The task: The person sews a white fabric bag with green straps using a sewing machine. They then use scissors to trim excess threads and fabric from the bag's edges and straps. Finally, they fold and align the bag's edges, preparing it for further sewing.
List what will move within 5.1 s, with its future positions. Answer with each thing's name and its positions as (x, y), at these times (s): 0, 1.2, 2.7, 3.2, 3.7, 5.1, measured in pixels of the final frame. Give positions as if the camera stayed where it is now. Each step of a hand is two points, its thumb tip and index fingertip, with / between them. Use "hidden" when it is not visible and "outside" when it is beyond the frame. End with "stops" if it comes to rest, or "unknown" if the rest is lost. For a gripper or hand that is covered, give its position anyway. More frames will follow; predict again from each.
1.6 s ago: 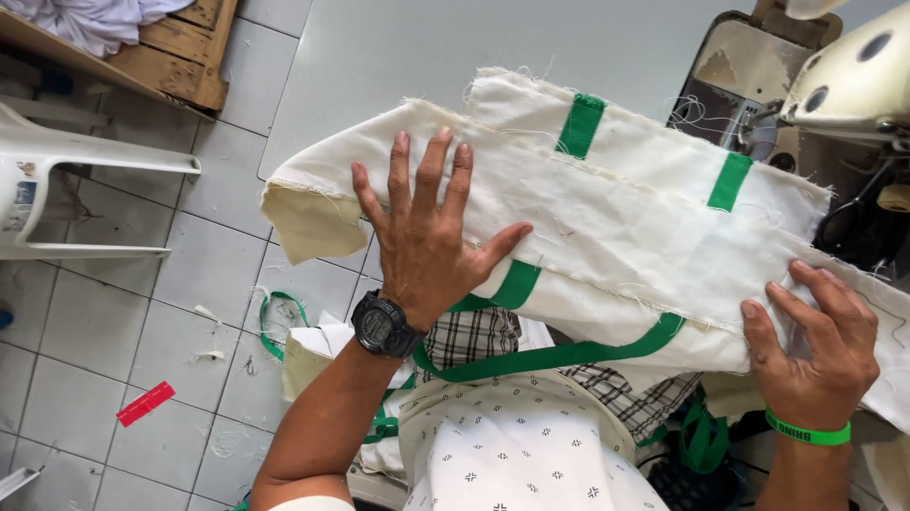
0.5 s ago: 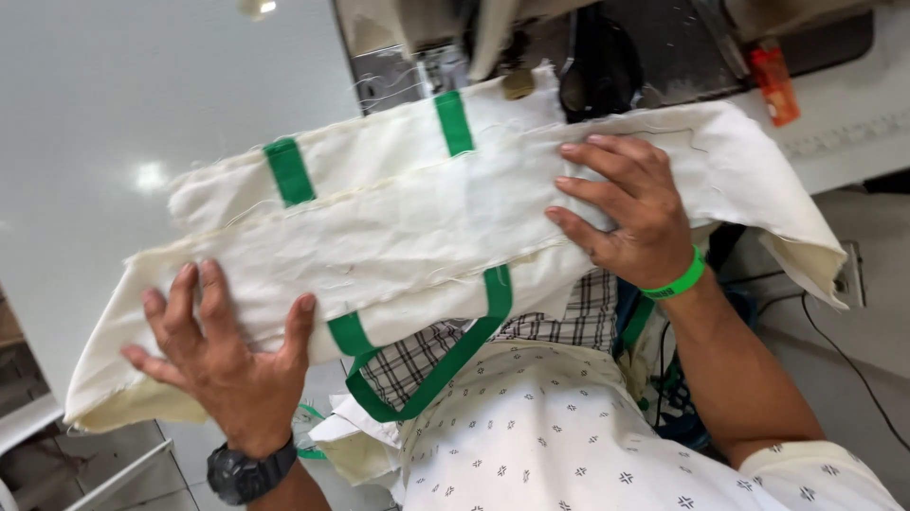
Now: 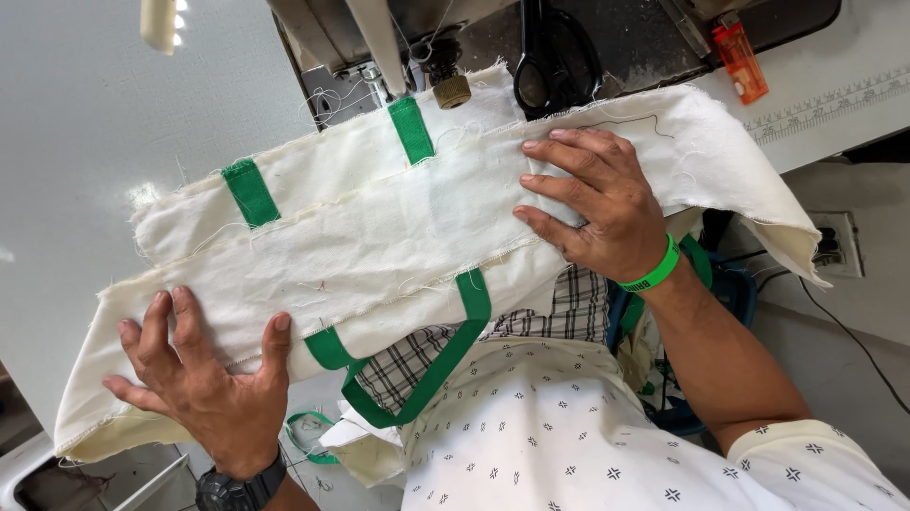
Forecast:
long white fabric strip: (391, 234) (390, 236) (381, 238) (379, 241) (410, 262) (388, 279)
left hand: (286, 316)/(183, 291) (285, 317)/(185, 292) (526, 195)/(528, 178) (526, 163)/(519, 170) (499, 159)/(473, 175) (492, 168)/(473, 158)
right hand: (515, 211)/(525, 186) (515, 210)/(525, 185) (661, 115)/(704, 99) (480, 316)/(475, 240) (516, 283)/(513, 260) (524, 212)/(526, 203)

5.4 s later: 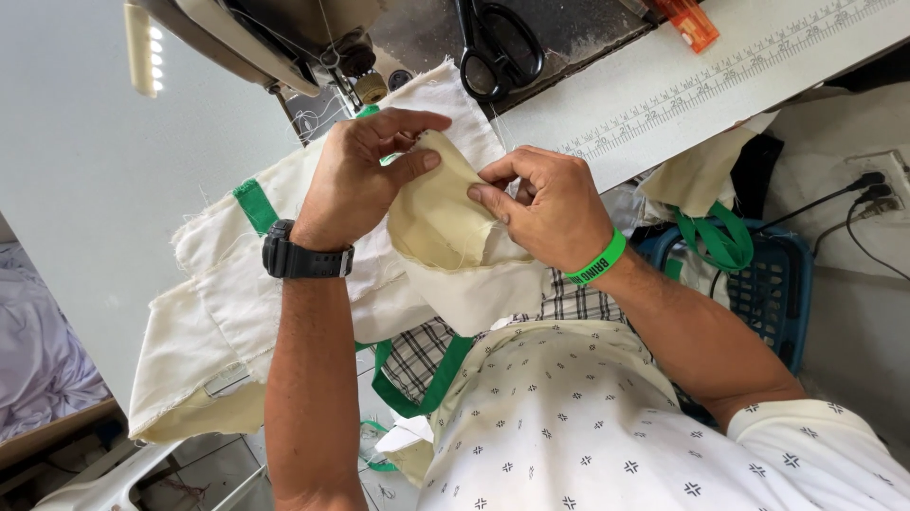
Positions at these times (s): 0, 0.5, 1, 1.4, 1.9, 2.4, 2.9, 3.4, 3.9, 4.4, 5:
long white fabric strip: (363, 263) (363, 265) (381, 263) (386, 258) (391, 258) (393, 257) (386, 254) (353, 234) (390, 212) (323, 254) (337, 242)
left hand: (443, 161)/(445, 123) (453, 150)/(446, 128) (456, 128)/(450, 118) (459, 125)/(454, 114) (461, 125)/(454, 116) (460, 127)/(454, 120) (457, 124)/(452, 123) (447, 142)/(434, 96) (332, 267)/(328, 255) (140, 328)/(128, 319) (206, 292)/(182, 281)
right hand: (476, 186)/(479, 180) (478, 182)/(485, 177) (476, 175)/(488, 178) (477, 176)/(489, 176) (481, 174)/(488, 175) (480, 176)/(488, 177) (424, 280)/(448, 235) (649, 56)/(679, 37) (625, 53)/outside (454, 163)/(450, 138) (443, 151)/(422, 124)

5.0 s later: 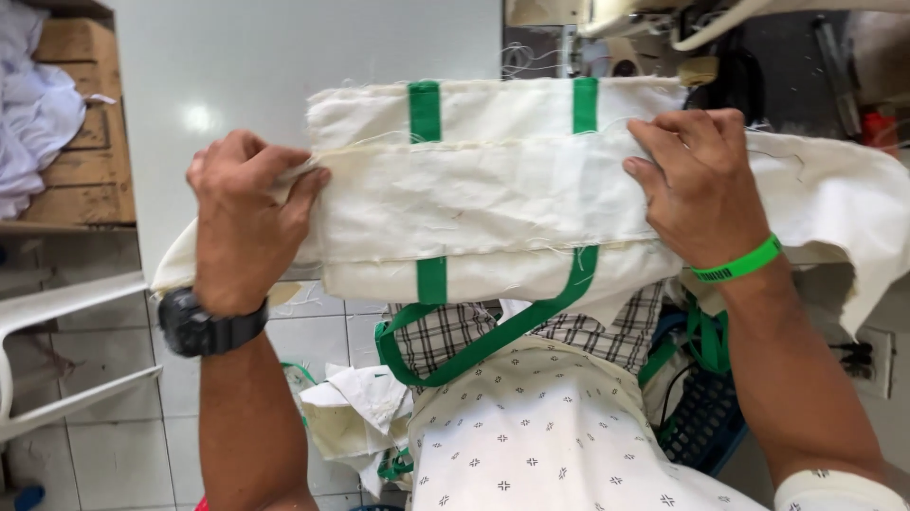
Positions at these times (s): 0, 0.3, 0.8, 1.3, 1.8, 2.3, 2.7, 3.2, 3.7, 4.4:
long white fabric strip: (491, 194) (488, 166) (492, 161) (495, 159) (486, 160) (490, 166) (498, 167) (503, 164) (497, 173) (493, 171)
left hand: (326, 176)/(310, 152) (324, 139)/(296, 133) (336, 131)/(309, 122) (345, 123)/(318, 117) (342, 142)/(301, 99) (321, 143)/(290, 117) (321, 155)/(293, 148) (338, 160)/(274, 117) (329, 155)/(305, 127) (324, 147)/(309, 132)
right hand: (629, 161)/(634, 127) (645, 132)/(666, 124) (610, 104)/(650, 103) (746, 72)/(701, 91) (638, 80)/(682, 80) (623, 107)/(663, 105) (635, 112)/(674, 109) (681, 109)/(690, 90) (626, 103)/(671, 101) (629, 110)/(667, 106)

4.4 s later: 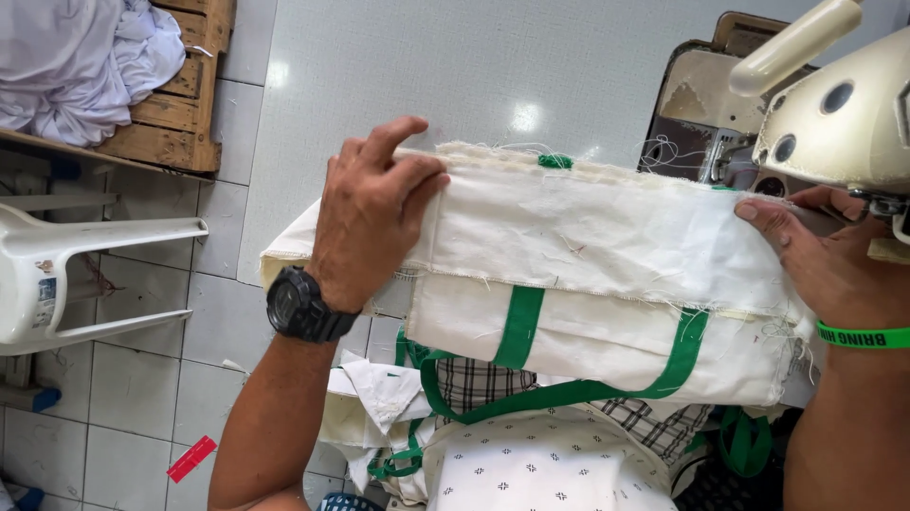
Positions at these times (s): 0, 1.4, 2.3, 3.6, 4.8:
long white fabric strip: (597, 234) (590, 232) (564, 238) (557, 244) (532, 260)
left hand: (447, 182)/(437, 165) (482, 209)/(461, 181) (447, 213)/(430, 180) (445, 222)/(427, 186) (305, 226)/(307, 232)
right hand: (749, 201)/(792, 206) (783, 224)/(778, 204) (794, 264)/(829, 221) (784, 253)/(825, 232) (822, 449)/(860, 439)

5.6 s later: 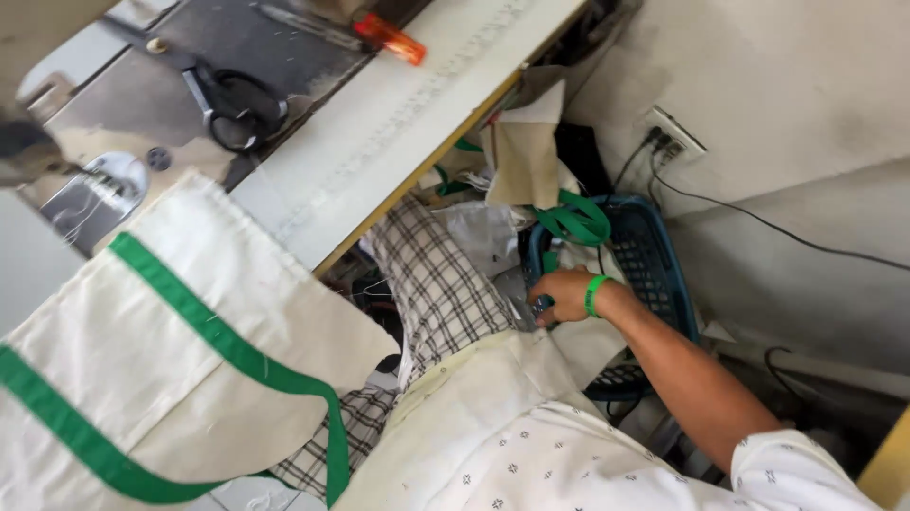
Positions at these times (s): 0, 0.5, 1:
white bag with green straps: (182, 353) (184, 347) (127, 344)
right hand: (536, 320)/(531, 304) (404, 347)/(384, 320) (393, 333)/(386, 315)

